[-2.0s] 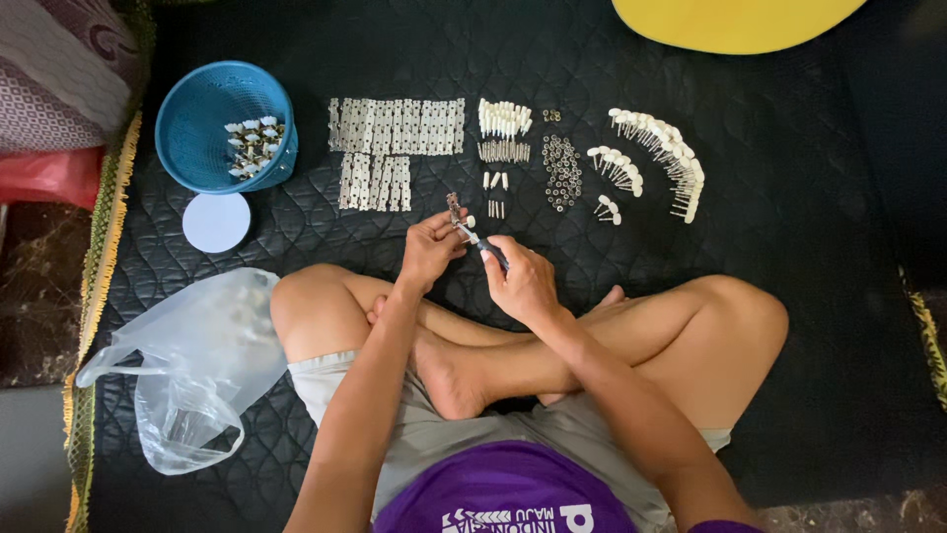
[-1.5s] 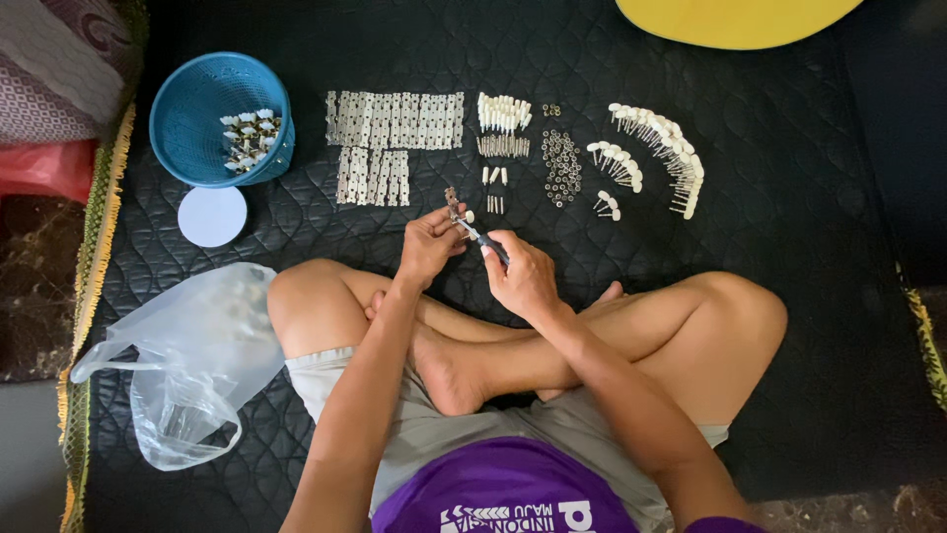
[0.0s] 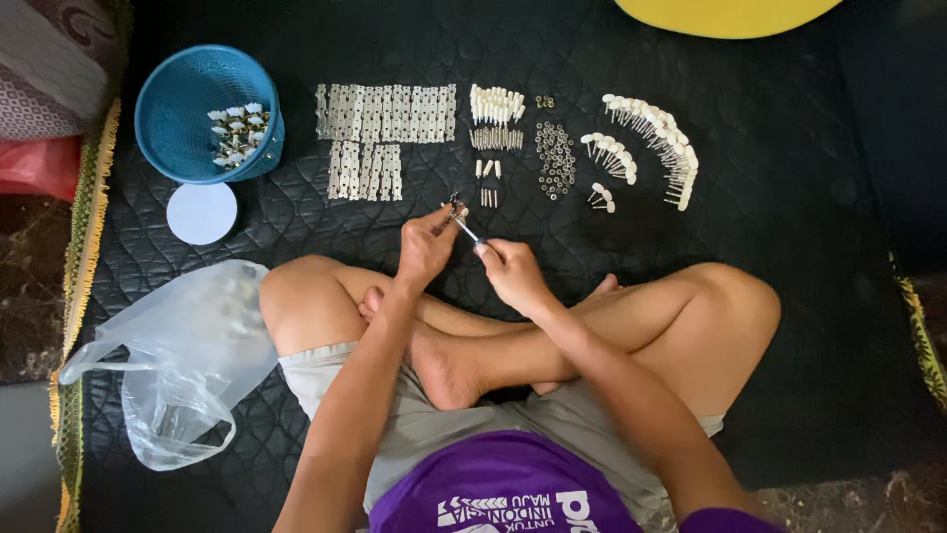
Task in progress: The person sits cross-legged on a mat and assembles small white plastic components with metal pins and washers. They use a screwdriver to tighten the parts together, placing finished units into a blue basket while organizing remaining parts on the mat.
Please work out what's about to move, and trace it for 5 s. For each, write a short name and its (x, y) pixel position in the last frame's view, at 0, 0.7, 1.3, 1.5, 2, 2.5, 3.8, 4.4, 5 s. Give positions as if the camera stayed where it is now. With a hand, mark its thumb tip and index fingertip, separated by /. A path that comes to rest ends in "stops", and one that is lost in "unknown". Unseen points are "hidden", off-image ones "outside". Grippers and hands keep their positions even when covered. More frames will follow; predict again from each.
black-handled screwdriver: (479, 243) (484, 237) (492, 235) (491, 237) (492, 233) stops
right hand: (483, 251)/(476, 251) (482, 245)/(478, 230) (494, 235)/(499, 230) (492, 244)/(488, 233) (491, 241)/(493, 224) (500, 238)/(498, 235) (496, 241)/(490, 231) (499, 236)/(496, 230) (501, 242)/(495, 238)

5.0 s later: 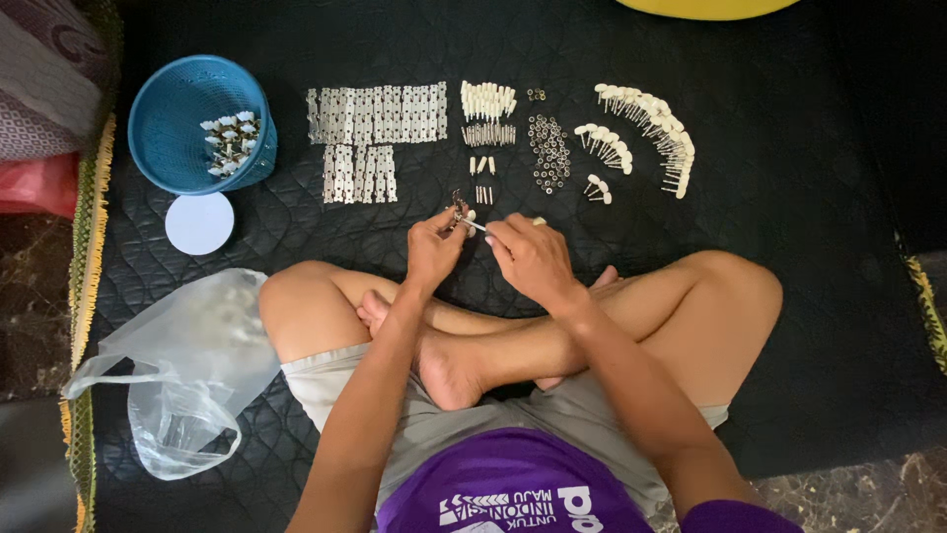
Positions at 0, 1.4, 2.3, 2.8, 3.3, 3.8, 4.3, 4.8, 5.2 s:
black-handled screwdriver: (491, 232) (503, 203) (491, 241) (575, 185) (567, 182) (520, 211) (522, 210) (540, 193) (548, 130)
metal tuner plate with white knobs: (460, 215) (469, 219) (484, 240) (477, 234) (473, 229) (482, 237) (485, 241) (456, 221) (450, 207)
left hand: (463, 224)/(461, 204) (476, 226)/(475, 211) (489, 254)/(492, 232) (485, 245)/(484, 229) (481, 243)/(485, 224) (492, 254)/(496, 234) (493, 257)/(499, 239) (465, 237)/(466, 221) (458, 220)/(460, 206)
right hand: (494, 238)/(488, 234) (507, 222)/(505, 198) (490, 243)/(486, 236) (564, 191)/(565, 189) (560, 188)/(564, 190) (491, 225)/(485, 227) (489, 224)/(486, 218) (496, 204)/(502, 193) (526, 143)/(528, 136)

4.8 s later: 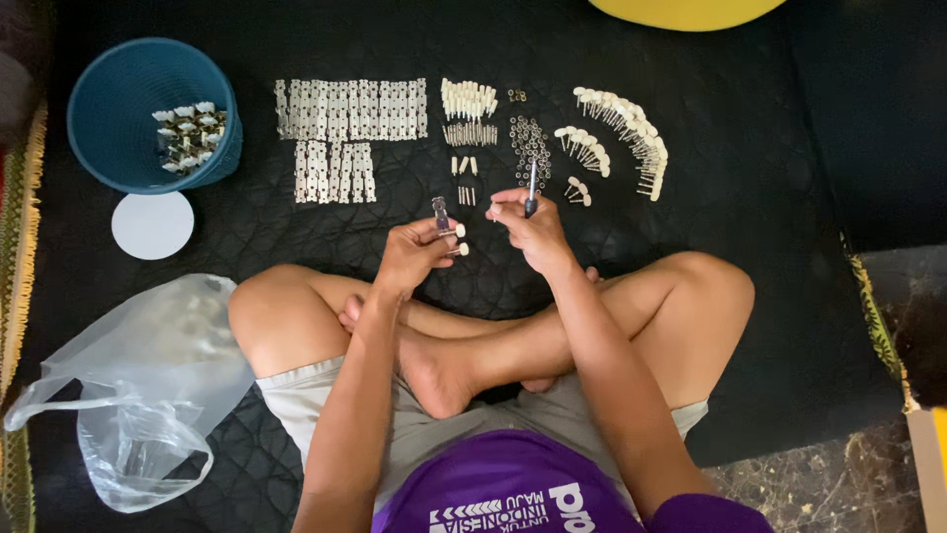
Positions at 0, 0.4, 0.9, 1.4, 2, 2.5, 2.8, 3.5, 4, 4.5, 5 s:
black-handled screwdriver: (531, 198) (535, 134) (507, 115) (516, 111) (509, 215) (501, 222) (677, 129) (671, 161) (671, 165) (672, 165) (678, 151)
metal tuner plate with white knobs: (445, 225) (438, 211) (437, 196) (439, 197) (462, 217) (469, 229) (461, 226) stops
left hand: (456, 242)/(455, 225) (447, 225)/(449, 209) (446, 209)/(448, 195) (447, 210)/(449, 194) (473, 239)/(475, 219) (478, 238)/(480, 232) (470, 234)/(473, 229) (463, 237)/(467, 232) (466, 235)/(471, 228) (466, 236)/(471, 229) (469, 242)/(471, 227)
right hand: (487, 209)/(492, 197) (512, 147)/(515, 140) (499, 127)/(495, 121) (496, 126)/(499, 122) (484, 226)/(480, 207) (485, 223)/(487, 210) (661, 147)/(663, 137) (664, 169)/(661, 162) (666, 172)/(662, 166) (666, 172)/(662, 169) (670, 162)/(671, 162)

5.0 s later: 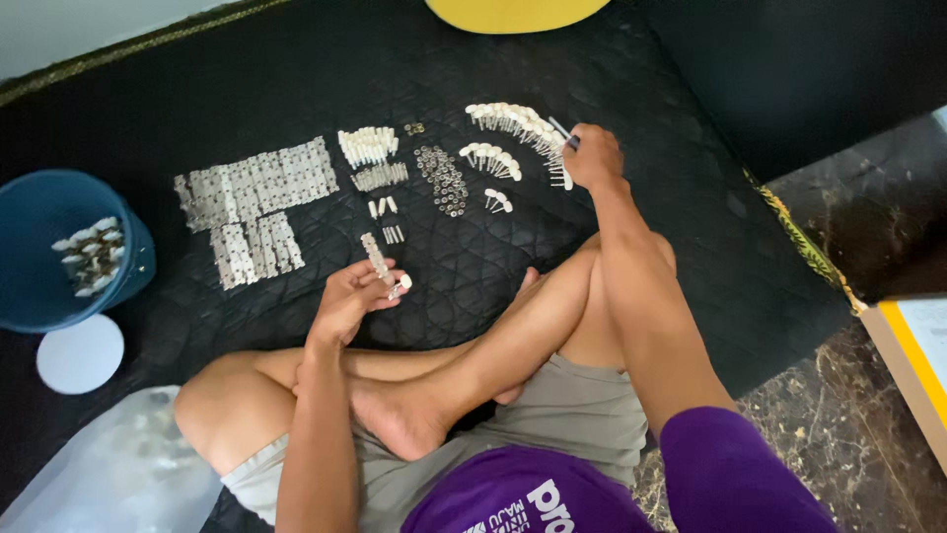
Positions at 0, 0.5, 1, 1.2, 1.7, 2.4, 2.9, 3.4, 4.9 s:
black-handled screwdriver: (570, 138) (459, 222) (402, 273) (405, 273) (403, 274) (406, 279) (412, 282) (402, 279) (410, 271)
metal tuner plate with white knobs: (380, 265) (379, 257) (351, 249) (352, 249) (356, 249) (362, 253) (373, 253) stops
left hand: (392, 280)/(392, 264) (398, 288)/(392, 251) (377, 267)/(360, 237) (378, 269)/(359, 238) (378, 270)/(364, 240) (378, 270)/(368, 242) (379, 268)/(372, 242) (378, 272)/(368, 245) (392, 270)/(380, 244)
right hand: (566, 149)/(567, 149) (448, 233)/(445, 227) (410, 280)/(401, 265) (405, 279)/(401, 265) (405, 282)/(402, 268) (407, 282)/(405, 280) (412, 289)/(405, 284) (396, 293)/(395, 272) (409, 277)/(412, 258)

